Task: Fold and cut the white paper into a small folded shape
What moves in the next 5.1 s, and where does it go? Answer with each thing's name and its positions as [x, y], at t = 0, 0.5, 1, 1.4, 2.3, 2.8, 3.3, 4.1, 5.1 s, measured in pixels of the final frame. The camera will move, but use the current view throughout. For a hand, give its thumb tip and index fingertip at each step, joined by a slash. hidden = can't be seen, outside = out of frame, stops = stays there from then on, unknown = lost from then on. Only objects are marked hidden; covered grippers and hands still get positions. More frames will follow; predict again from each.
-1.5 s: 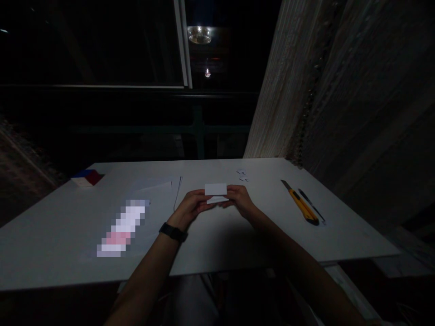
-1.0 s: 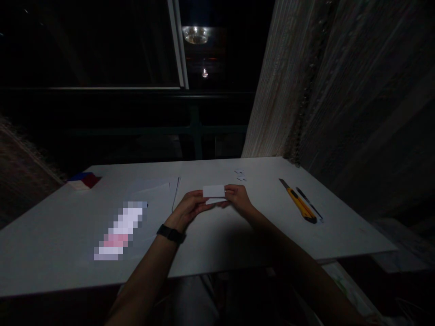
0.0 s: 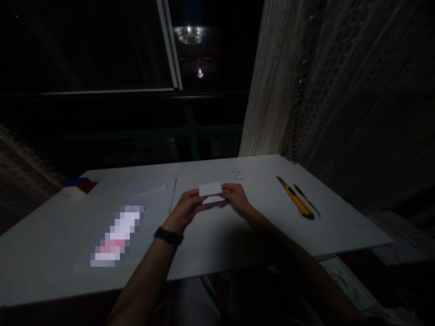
right hand: [219, 195]/[215, 191] [217, 199]/[215, 192] [220, 197]/[217, 192] [222, 197]/[218, 189] [221, 198]/[219, 190] [221, 200]/[219, 192] [222, 200]/[219, 192] [210, 201]/[216, 186] [213, 196]/[221, 183]

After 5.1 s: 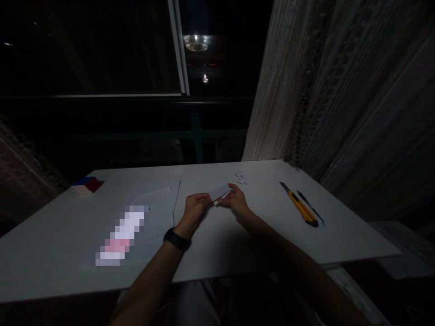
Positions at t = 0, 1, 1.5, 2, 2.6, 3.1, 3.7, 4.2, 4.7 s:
small folded white paper: [220, 193] [218, 195] [216, 194] [216, 196] [215, 198] [215, 195] [217, 195] [218, 200] [221, 204]
right hand: [217, 199]/[225, 186] [226, 193]/[225, 183] [225, 191]/[225, 182] [220, 210]/[216, 199] [219, 206]/[215, 202] [219, 201]/[216, 199] [220, 196]/[222, 190] [219, 196]/[222, 196] [220, 196]/[225, 198]

